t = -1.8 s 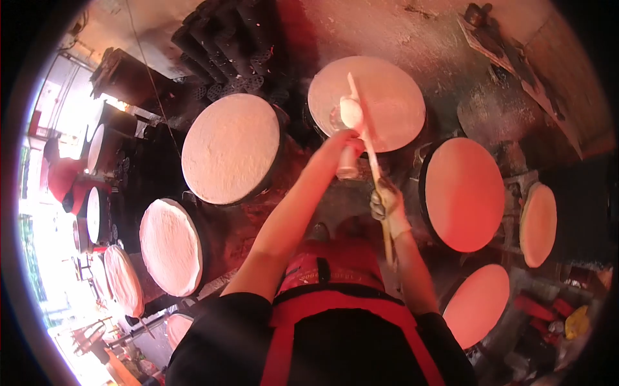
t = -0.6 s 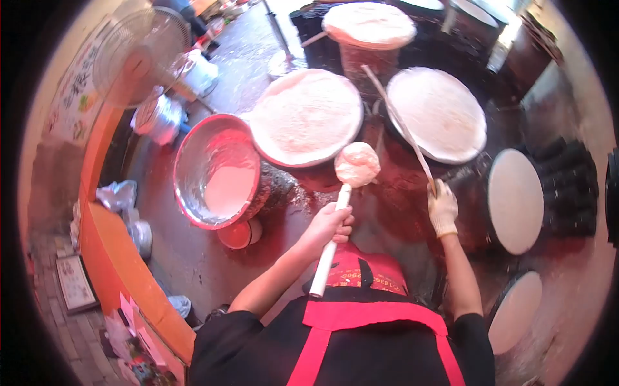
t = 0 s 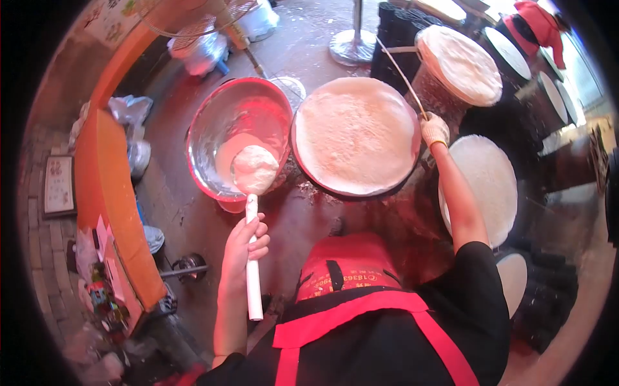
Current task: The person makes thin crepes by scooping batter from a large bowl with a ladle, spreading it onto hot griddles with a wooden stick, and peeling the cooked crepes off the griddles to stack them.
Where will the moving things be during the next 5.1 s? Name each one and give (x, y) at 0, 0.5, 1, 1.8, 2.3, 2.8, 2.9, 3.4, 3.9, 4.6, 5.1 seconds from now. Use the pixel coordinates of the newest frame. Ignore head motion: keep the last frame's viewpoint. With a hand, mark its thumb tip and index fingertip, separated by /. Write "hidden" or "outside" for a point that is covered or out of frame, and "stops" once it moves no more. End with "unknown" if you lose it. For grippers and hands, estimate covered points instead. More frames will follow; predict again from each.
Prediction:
ladle with white handle: (251, 207) (270, 158) (331, 105) (398, 132) (373, 88) (239, 164) (234, 180) (248, 209) (277, 243) (281, 270) (253, 242)
long flat wooden stick: (406, 85) (425, 48) (443, 12) (460, 101) (386, 177) (353, 164) (342, 157) (347, 154) (364, 162) (374, 138) (356, 209)
thin round crepe: (355, 135) (365, 126) outside (461, 65) stops
left hand: (254, 219)/(263, 215) (273, 165)/(281, 166) (332, 112)/(340, 115) (403, 145)/(400, 146) (359, 102)/(360, 96) (242, 170)/(251, 170) (235, 184)/(246, 195) (253, 210)/(263, 219) (281, 243)/(291, 244) (285, 271)/(297, 272) (257, 245)/(267, 251)
right hand: (421, 115)/(424, 115) (425, 90)/(424, 93) (491, 20)/(491, 16) (462, 122)/(454, 121) (375, 196)/(389, 186) (349, 168)/(360, 159) (342, 164)/(350, 154) (352, 167)/(354, 156) (378, 174)/(373, 166) (398, 151)/(390, 143) (384, 245)/(381, 231)

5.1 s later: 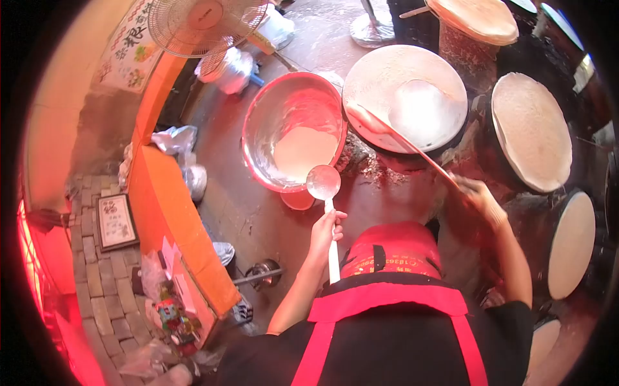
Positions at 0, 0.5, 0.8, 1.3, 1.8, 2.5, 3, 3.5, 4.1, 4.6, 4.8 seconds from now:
ladle with white handle: (329, 207) (269, 250) (265, 252) (295, 237) (348, 221) (335, 197) (327, 199) (330, 202) (360, 136) (337, 145) (307, 170)
long flat wooden stick: (424, 156) (329, 126) (346, 179) (393, 181) (447, 164) (416, 138) (427, 144) (418, 140) (432, 149) (398, 171) (426, 157)
left hand: (333, 210)/(344, 216) (265, 254)/(281, 257) (269, 255)/(278, 255) (296, 239)/(311, 241) (357, 226)/(368, 225) (341, 204)/(345, 207) (332, 208)/(335, 208) (336, 212)/(338, 213) (367, 142)/(367, 141) (341, 144)/(344, 149) (313, 182)/(318, 181)
right hand: (459, 187)/(453, 175) (326, 128)/(327, 125) (342, 178)/(351, 170) (398, 196)/(397, 190) (461, 184)/(457, 185) (418, 143)/(422, 132) (426, 144)/(429, 133) (425, 157)/(427, 147) (437, 191)/(439, 179) (402, 197)/(408, 187) (420, 189)/(427, 179)

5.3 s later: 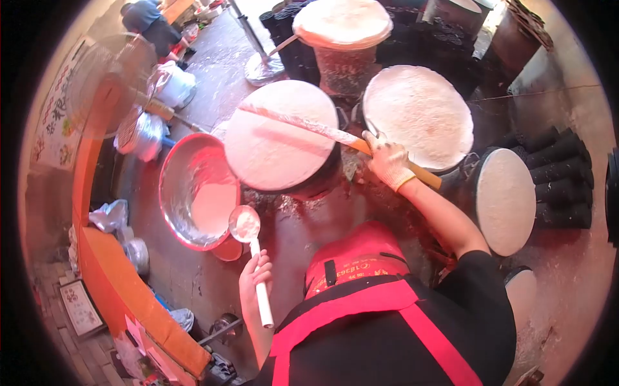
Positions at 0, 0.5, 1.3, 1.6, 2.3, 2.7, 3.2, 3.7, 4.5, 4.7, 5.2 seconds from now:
ladle with white handle: (255, 249) (267, 187) (215, 143) (204, 169) (194, 227) (180, 211) (187, 208) (164, 207) (145, 241) (163, 236) (125, 222)
long flat wooden stick: (337, 135) (381, 61) (391, 16) (394, 26) (174, 177) (196, 192) (209, 198) (196, 204) (212, 216) (241, 207) (345, 190)
thin round crepe: (418, 116) (411, 89) (342, 21) stops
left hand: (254, 254)/(262, 250) (267, 194)/(275, 187) (215, 150)/(221, 145) (203, 178)/(208, 167) (192, 225)/(194, 223) (180, 213)/(182, 216) (187, 208)/(188, 208) (166, 204)/(167, 208) (147, 238)/(150, 240) (164, 234)/(164, 237) (122, 218)/(124, 220)
right hand: (371, 152)/(373, 140) (413, 65)/(421, 68) (377, 16)/(379, 21) (386, 25)/(387, 28) (173, 168)/(176, 170) (208, 188)/(206, 186) (218, 199)/(217, 194) (226, 212)/(209, 199) (268, 228)/(241, 220) (270, 237)/(262, 216) (353, 220)/(353, 201)

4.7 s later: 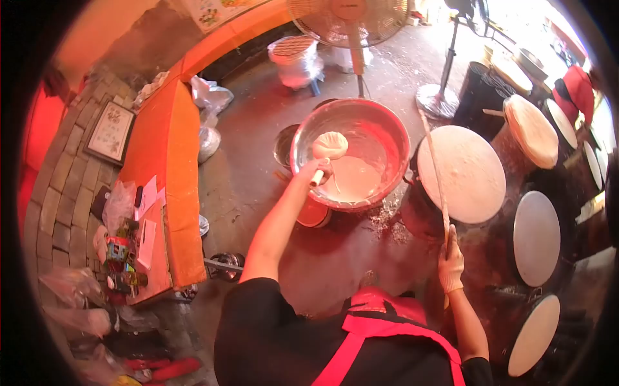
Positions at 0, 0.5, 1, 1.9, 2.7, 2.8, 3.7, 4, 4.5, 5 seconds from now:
ladle with white handle: (324, 159) (325, 112) (351, 119) (588, 245) (599, 227) (587, 226) (517, 249) (517, 257) (516, 286) (510, 299)
long flat wooden stick: (444, 207) (498, 253) (522, 284) (591, 269) (553, 276) (553, 284) (547, 270) (550, 258) (555, 265) (554, 264)
left hand: (327, 158)/(325, 160) (327, 105)/(327, 110) (355, 114)/(354, 119) (586, 248)/(587, 238) (602, 227)/(601, 231) (588, 229)/(585, 228) (517, 262)/(514, 270) (519, 267)/(517, 276) (518, 290)/(517, 296) (513, 302)/(511, 306)
right hand: (446, 247)/(455, 228) (487, 277)/(497, 264) (508, 301)/(516, 295) (580, 296)/(587, 284) (552, 278)/(553, 273) (552, 288)/(553, 283) (547, 271)/(550, 268) (552, 260)/(551, 253) (555, 274)/(554, 266) (556, 278)/(555, 270)

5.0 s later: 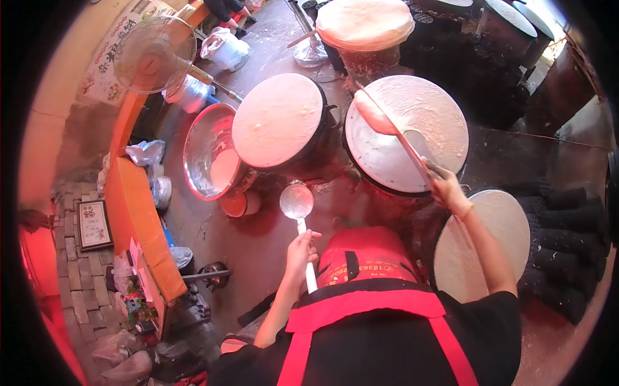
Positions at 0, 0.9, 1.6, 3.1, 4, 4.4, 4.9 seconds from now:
ladle with white handle: (302, 229) (274, 214) (231, 231) (301, 220) (355, 182) (321, 209) (268, 244)
long flat wooden stick: (411, 154) (395, 219) (332, 195) (388, 201) (399, 214) (410, 201) (330, 220)
left hand: (309, 231)/(319, 235) (278, 223)/(282, 231) (234, 238)/(240, 243) (299, 229)/(304, 233) (363, 189)/(360, 191) (323, 214)/(325, 218) (272, 248)/(272, 250)
right hand: (429, 171)/(424, 161) (394, 265)/(398, 253) (329, 196)/(341, 189) (383, 207)/(389, 196) (397, 234)/(402, 223) (410, 218)/(414, 206) (344, 263)/(348, 251)

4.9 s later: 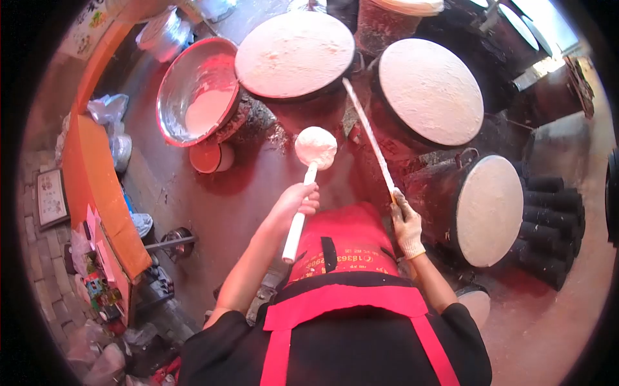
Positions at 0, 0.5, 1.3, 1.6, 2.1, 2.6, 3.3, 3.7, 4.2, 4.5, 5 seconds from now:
ladle with white handle: (309, 179) (262, 205) (246, 211) (248, 211) (246, 212) (238, 216) (224, 271) (303, 375) outside outside outside
long flat wooden stick: (379, 156) (253, 219) (243, 232) (244, 234) (243, 235) (239, 241) (238, 302) (258, 333) (268, 346) (250, 355) outside
thin round crepe: hidden (241, 337) (241, 337) (241, 337) (241, 337) (241, 337) (241, 337) (241, 337) (249, 348) (249, 346) outside
left hand: (315, 184)/(314, 188) (269, 209)/(271, 206) (251, 213)/(254, 211) (253, 212)/(256, 211) (249, 214)/(253, 211) (241, 216)/(245, 213) (221, 269)/(225, 259) (307, 372)/(300, 365) outside outside outside
right hand: (394, 206)/(398, 192) (360, 162)/(357, 155) (370, 147)/(372, 143) (374, 147)/(376, 144) (353, 137)/(350, 134) (307, 120)/(307, 118) (226, 236)/(208, 254) (236, 315)/(235, 321) (240, 335)/(241, 345) (226, 350)/(226, 352) outside

